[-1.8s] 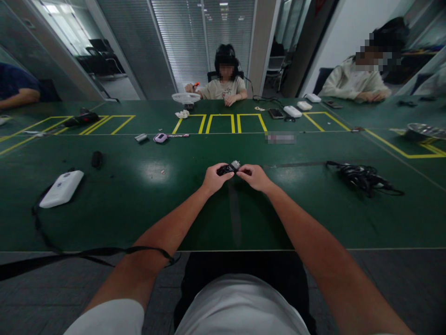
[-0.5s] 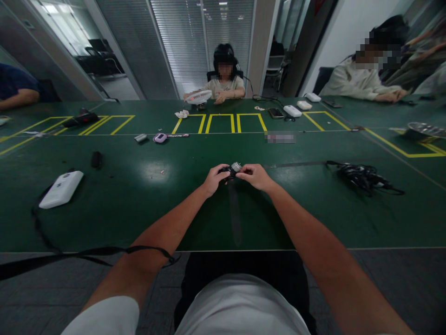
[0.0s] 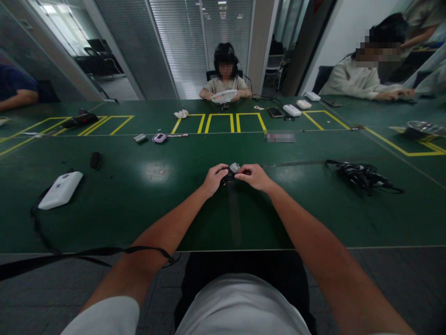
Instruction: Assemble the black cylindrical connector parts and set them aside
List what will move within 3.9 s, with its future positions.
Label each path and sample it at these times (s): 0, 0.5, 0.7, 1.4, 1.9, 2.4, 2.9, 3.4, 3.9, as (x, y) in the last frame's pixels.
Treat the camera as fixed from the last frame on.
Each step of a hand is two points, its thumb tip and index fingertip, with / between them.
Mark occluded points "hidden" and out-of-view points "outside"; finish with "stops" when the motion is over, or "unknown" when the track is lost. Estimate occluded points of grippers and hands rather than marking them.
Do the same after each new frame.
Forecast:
right hand: (235, 176)/(239, 177) (235, 177)/(239, 177) (234, 177)/(238, 177) (234, 178)/(238, 178) (234, 178)/(238, 178) (234, 178)/(238, 178) (234, 178)/(238, 179) (234, 178)/(238, 179) (235, 174)/(239, 168)

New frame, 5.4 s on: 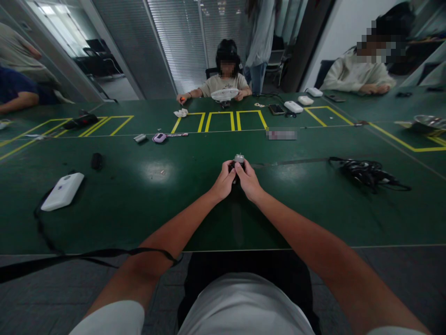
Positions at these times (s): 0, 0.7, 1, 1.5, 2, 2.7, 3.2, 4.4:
black cable bundle with silver connector: (237, 167) (244, 165) (243, 164) (253, 155) (252, 162) (250, 163) (250, 167) (244, 171)
left hand: (235, 168)/(236, 162) (243, 175)/(244, 158) (243, 177)/(244, 160) (158, 163)/(153, 156) (110, 184)/(108, 181) (155, 164)/(155, 161) (231, 167)/(231, 166) (234, 172)/(236, 170)
right hand: (236, 163)/(234, 159) (244, 158)/(242, 159) (243, 159)/(242, 157) (250, 159)/(252, 146) (251, 166)/(247, 156) (247, 167)/(245, 158) (247, 170)/(244, 161) (241, 176)/(237, 166)

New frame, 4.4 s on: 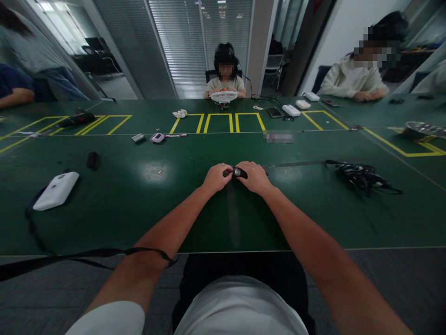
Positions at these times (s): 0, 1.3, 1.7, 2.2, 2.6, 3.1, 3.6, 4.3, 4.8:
black cable bundle with silver connector: (241, 173) (240, 174) (241, 175) (242, 175) (277, 166) (328, 167) (328, 165) (329, 165) (340, 168)
right hand: (238, 178)/(235, 168) (237, 178)/(236, 171) (239, 179)/(238, 173) (239, 177)/(236, 172) (275, 165)/(276, 163) (326, 168)/(329, 167) (327, 165)/(331, 165) (327, 163)/(331, 166) (301, 156)/(302, 157)

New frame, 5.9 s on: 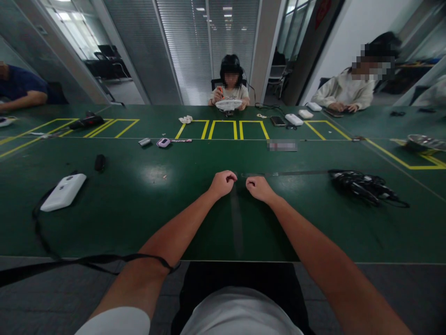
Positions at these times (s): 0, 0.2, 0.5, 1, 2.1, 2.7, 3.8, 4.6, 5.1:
black cable bundle with silver connector: (346, 181) (346, 181) (346, 181) (346, 181) hidden (339, 182) (247, 182) stops
left hand: (230, 180)/(236, 181) (230, 180)/(236, 181) (230, 180)/(236, 181) (229, 181)/(235, 181) (229, 181)/(234, 182) (228, 181)/(234, 183) (241, 186)/(242, 179) stops
right hand: (250, 185)/(247, 190) (250, 185)/(247, 190) (250, 185)/(247, 190) (251, 185)/(248, 191) (321, 180)/(324, 169) (332, 185)/(340, 177) (251, 187)/(247, 170) (251, 185)/(249, 174) (250, 184)/(250, 174)

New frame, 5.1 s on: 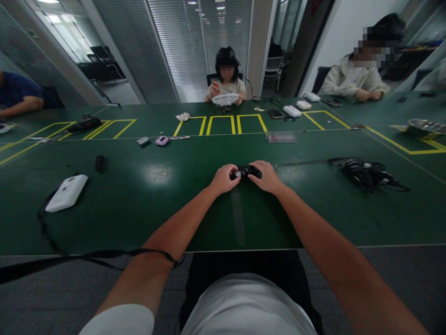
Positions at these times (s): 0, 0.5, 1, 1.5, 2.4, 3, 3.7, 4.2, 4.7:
left hand: (239, 178)/(238, 172) (239, 178)/(238, 171) (231, 168)/(235, 166) (249, 186)/(245, 167) (239, 182)/(243, 170) (239, 185)/(243, 169) (238, 180)/(243, 169) (239, 182)/(244, 168) (243, 180)/(242, 170)
right hand: (250, 175)/(248, 165) (249, 172)/(248, 166) (257, 164)/(253, 168) (253, 171)/(248, 164) (252, 173)/(249, 172) (246, 178)/(243, 171) stops

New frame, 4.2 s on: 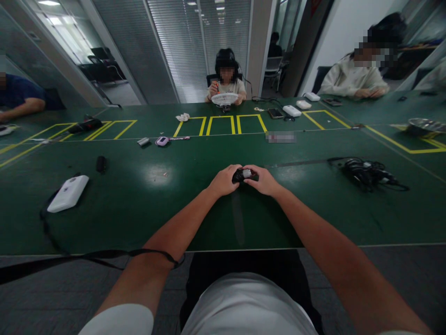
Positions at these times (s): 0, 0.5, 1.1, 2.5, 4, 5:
black cable bundle with silver connector: (245, 175) (242, 175) (228, 170) (228, 173) stops
left hand: (239, 182)/(243, 168) (243, 180)/(242, 170) (232, 175)/(232, 166) (233, 179)/(232, 171) stops
right hand: (246, 181)/(241, 170) (244, 180)/(240, 169) (290, 158)/(289, 150) (328, 167)/(330, 166) (246, 171)/(244, 170) (244, 173)/(244, 171)

